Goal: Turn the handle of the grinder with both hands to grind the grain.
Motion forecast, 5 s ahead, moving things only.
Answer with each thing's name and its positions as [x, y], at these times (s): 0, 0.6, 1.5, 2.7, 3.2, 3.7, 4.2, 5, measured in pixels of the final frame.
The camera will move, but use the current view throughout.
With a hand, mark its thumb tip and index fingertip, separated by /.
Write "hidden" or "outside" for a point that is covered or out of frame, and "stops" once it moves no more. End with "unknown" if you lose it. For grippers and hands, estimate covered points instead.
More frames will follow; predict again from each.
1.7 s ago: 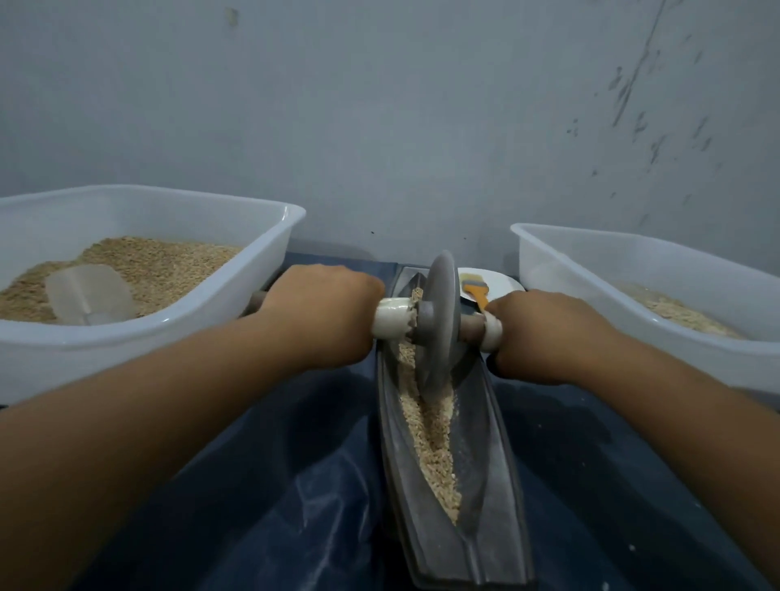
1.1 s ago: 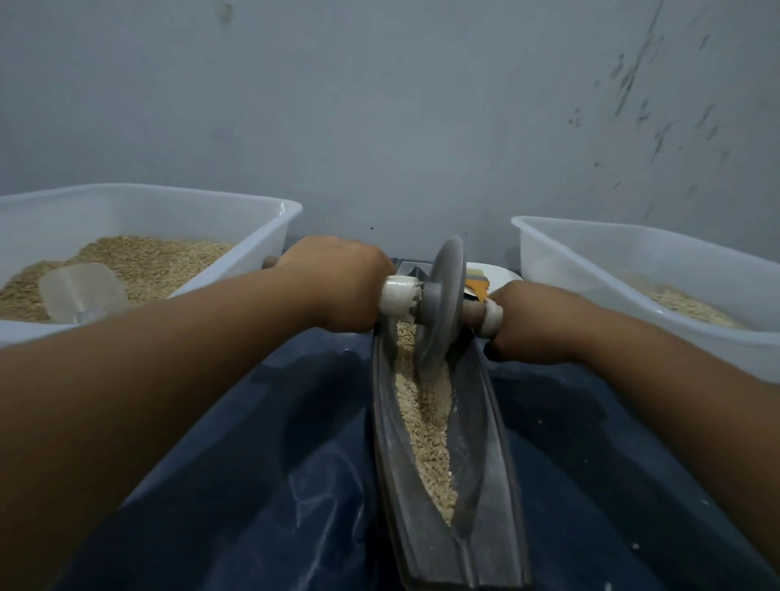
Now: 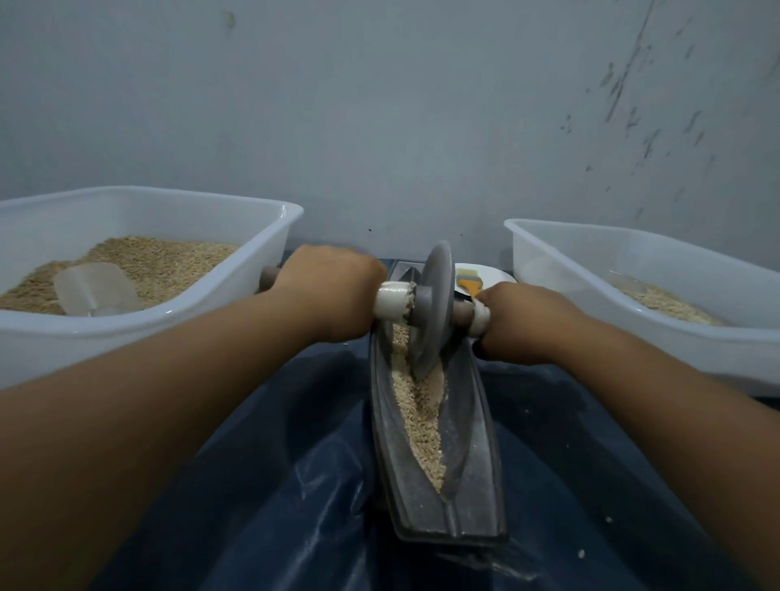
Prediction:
metal grinding wheel with axle handles: [434, 308] [432, 327] [430, 326] [431, 349] [426, 343] [425, 341] [440, 342] [447, 353]
left hand: [370, 304]/[370, 292] [361, 317]/[358, 304] [362, 321]/[361, 308] [351, 348]/[346, 337] [355, 334]/[345, 332] [351, 330]/[344, 329] [371, 325]/[363, 315] [368, 327]/[369, 319]
right hand: [479, 343]/[484, 329] [484, 353]/[491, 339] [484, 350]/[491, 342] [496, 358]/[508, 357] [495, 347]/[501, 348] [494, 337]/[487, 335] [501, 352]/[494, 343] [511, 374]/[514, 368]

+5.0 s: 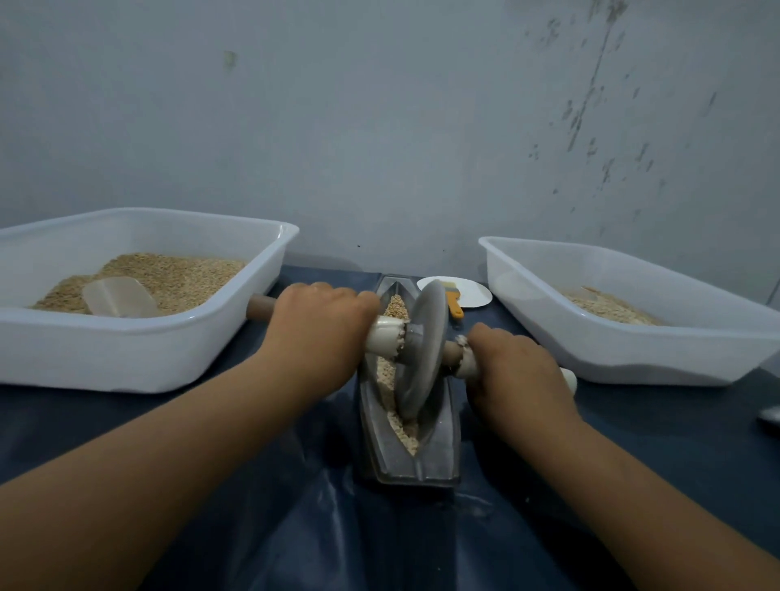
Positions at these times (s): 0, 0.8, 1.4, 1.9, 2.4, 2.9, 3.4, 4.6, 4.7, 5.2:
metal grinding wheel with axle handles: [423, 349] [415, 359] [408, 351] [408, 354] [407, 349] [409, 342] [416, 340] [408, 348] [409, 347] [405, 331]
left hand: [358, 328]/[359, 321] [324, 363]/[330, 353] [346, 349]/[340, 343] [342, 353]/[337, 347] [344, 344]/[338, 338] [353, 328]/[349, 323] [366, 327]/[360, 314] [334, 352]/[324, 341] [327, 351]/[320, 340] [341, 329]/[332, 323]
right hand: [476, 366]/[477, 359] [506, 399]/[478, 366] [478, 362]/[454, 337] [478, 379]/[457, 338] [469, 358]/[453, 334] [473, 348]/[457, 335] [475, 351]/[467, 341] [468, 358]/[492, 355] [474, 349]/[494, 352] [470, 336]/[481, 338]

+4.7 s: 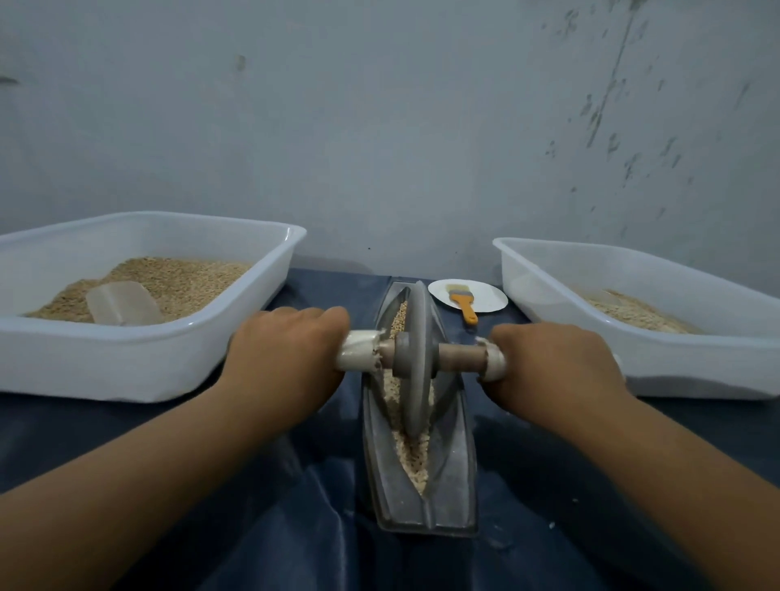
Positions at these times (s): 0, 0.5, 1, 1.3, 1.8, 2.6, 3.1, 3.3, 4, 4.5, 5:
metal grinding wheel with axle handles: [418, 357] [413, 339] [419, 333] [422, 352] [417, 334] [423, 332] [419, 310] [422, 321] [425, 320] [420, 328] [417, 331]
left hand: [332, 361]/[322, 350] [347, 337]/[336, 331] [355, 326]/[344, 322] [339, 345]/[333, 338] [347, 333]/[340, 326] [348, 334]/[348, 321] [354, 318]/[354, 303] [351, 330]/[349, 313] [354, 326]/[354, 310] [351, 327]/[349, 318] [352, 329]/[343, 321]
right hand: [487, 360]/[509, 364] [483, 345]/[495, 348] [476, 344]/[488, 347] [485, 365]/[500, 364] [476, 352]/[490, 348] [475, 348]/[487, 344] [461, 330]/[476, 323] [473, 351]/[483, 341] [472, 357]/[481, 345] stops

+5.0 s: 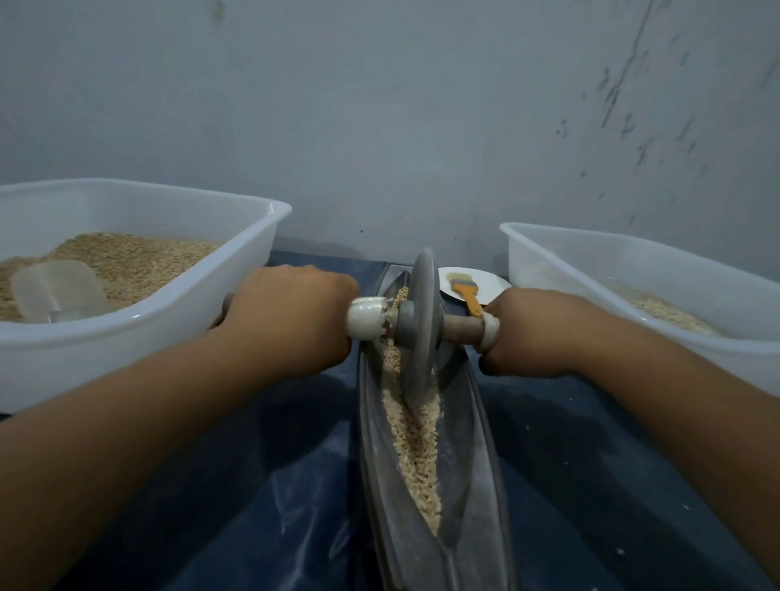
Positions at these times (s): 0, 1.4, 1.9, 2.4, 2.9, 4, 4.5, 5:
metal grinding wheel with axle handles: [422, 327] [420, 336] [414, 395] [420, 355] [421, 345] stops
left hand: [344, 323]/[333, 314] [335, 330]/[335, 320] [313, 406]/[294, 392] [340, 350]/[338, 337] [342, 331]/[340, 322] [349, 322]/[343, 316] [348, 323]/[344, 314] [345, 330]/[341, 323]
right hand: [482, 360]/[495, 348] [486, 362]/[494, 353] [517, 398]/[522, 394] [486, 374]/[499, 369] [480, 366]/[492, 362] [488, 362]/[488, 357] [481, 357]/[484, 354] [487, 350]/[487, 352]

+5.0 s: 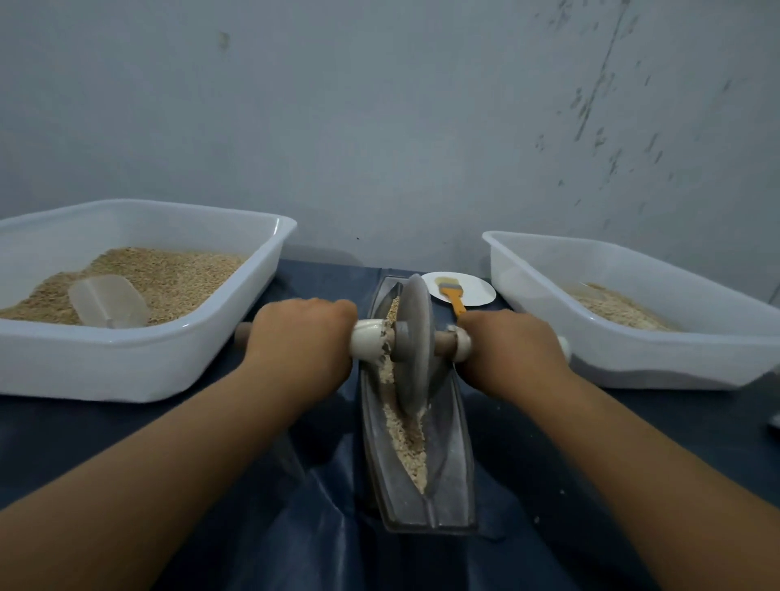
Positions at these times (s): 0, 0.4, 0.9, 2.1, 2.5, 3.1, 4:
metal grinding wheel with axle handles: [414, 344] [428, 357] [410, 348] [423, 379] [415, 370] [417, 378] [409, 358]
left hand: [349, 330]/[347, 324] [352, 337]/[352, 331] [344, 337]/[338, 333] [325, 388]/[337, 368] [334, 384]/[332, 368] [319, 388]/[321, 376] [330, 371]/[334, 358]
right hand: [465, 344]/[465, 345] [487, 372]/[489, 370] [477, 341]/[466, 336] [502, 426]/[486, 387] [507, 394]/[479, 361] [509, 415]/[490, 365] [484, 384]/[468, 346]

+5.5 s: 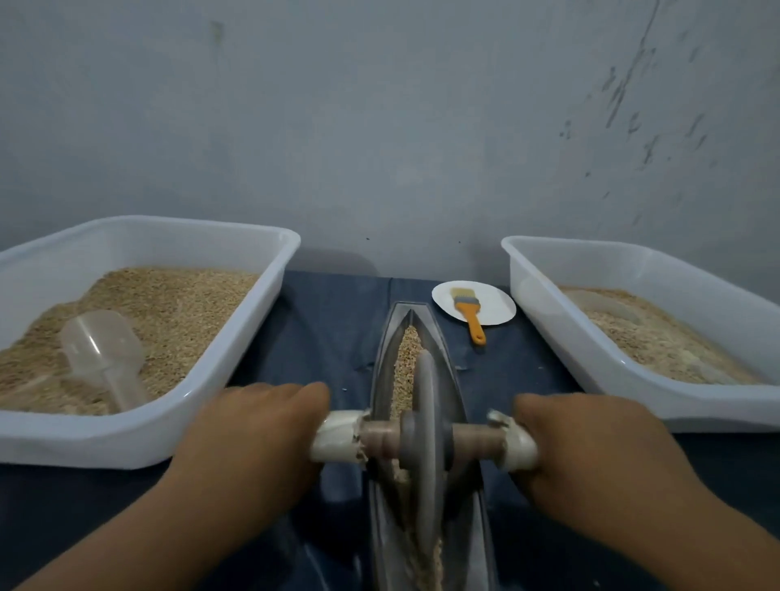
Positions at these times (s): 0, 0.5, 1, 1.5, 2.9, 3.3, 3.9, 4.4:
metal grinding wheel with axle handles: [427, 444] [419, 361] [433, 362] [424, 355] [425, 353] [427, 358] [430, 375] [422, 351]
left hand: [303, 480]/[299, 444] [340, 351]/[333, 346] [346, 350]/[345, 339] [349, 346]/[343, 335] [345, 359]/[345, 344] [347, 362]/[348, 346] [345, 374]/[346, 361] [357, 357]/[353, 344]
right hand: [507, 461]/[530, 446] [483, 371]/[496, 373] [481, 384]/[496, 380] [476, 368]/[493, 367] [478, 372]/[490, 369] [478, 379]/[491, 377] [482, 403]/[491, 394] [468, 371]/[480, 364]

